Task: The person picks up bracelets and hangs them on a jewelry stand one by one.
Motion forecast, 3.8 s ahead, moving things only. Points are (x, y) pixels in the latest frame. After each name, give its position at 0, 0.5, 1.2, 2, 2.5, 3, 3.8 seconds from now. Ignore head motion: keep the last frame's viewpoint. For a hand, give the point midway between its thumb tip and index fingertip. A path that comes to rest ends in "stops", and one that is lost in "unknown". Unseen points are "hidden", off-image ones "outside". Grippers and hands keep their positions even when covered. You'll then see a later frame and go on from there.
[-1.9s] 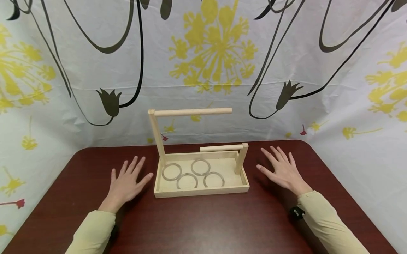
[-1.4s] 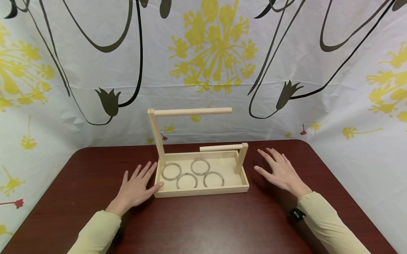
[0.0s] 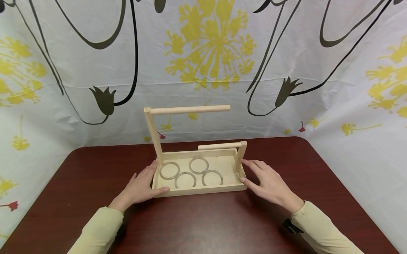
translucent pinkish bangle: (212, 179) (212, 179) (212, 179) (216, 176) (217, 176) (218, 174) (216, 171)
right hand: (245, 170) (230, 173) (218, 173) (216, 175) (215, 174) (217, 173) (217, 169)

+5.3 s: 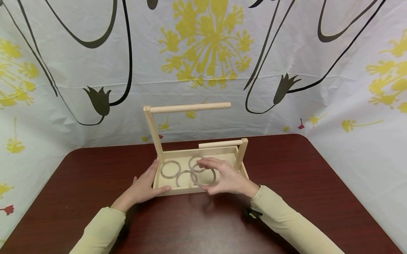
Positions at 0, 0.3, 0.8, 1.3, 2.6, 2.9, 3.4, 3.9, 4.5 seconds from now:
translucent pinkish bangle: (203, 175) (202, 174) (209, 163) (223, 149) (242, 139) (243, 131) (237, 115) (224, 111) (216, 111)
right hand: (204, 175) (203, 174) (210, 163) (225, 150) (243, 139) (243, 130) (238, 113) (226, 109) (217, 110)

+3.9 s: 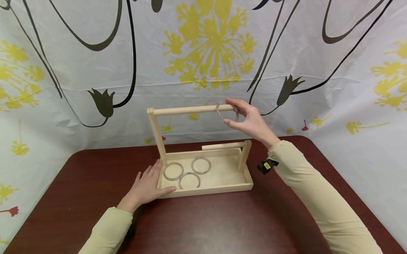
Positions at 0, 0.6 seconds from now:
translucent pinkish bangle: (228, 112) (219, 113)
right hand: (229, 110) (220, 112)

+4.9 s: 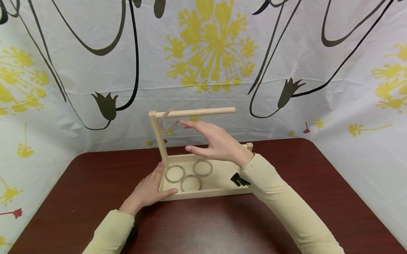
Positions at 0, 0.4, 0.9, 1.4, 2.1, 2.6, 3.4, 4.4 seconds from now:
right hand: (187, 135) (192, 151) (193, 169) (195, 179) (197, 181) (202, 176) (202, 169) (204, 175)

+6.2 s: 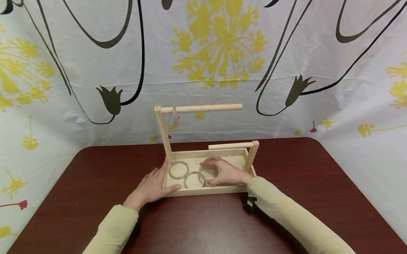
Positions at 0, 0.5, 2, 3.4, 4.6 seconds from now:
translucent pinkish bangle: (209, 174) (199, 177) (196, 169) (226, 136) (237, 113)
right hand: (207, 175) (198, 177) (193, 172) (223, 136) (234, 111)

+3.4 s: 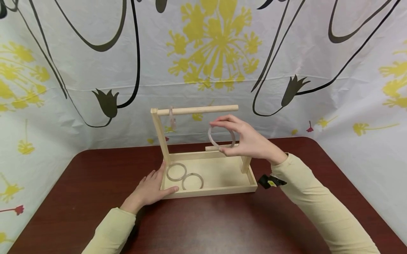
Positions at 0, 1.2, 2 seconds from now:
translucent pinkish bangle: (222, 137) (232, 114) (219, 114)
right hand: (218, 137) (230, 112) (222, 113)

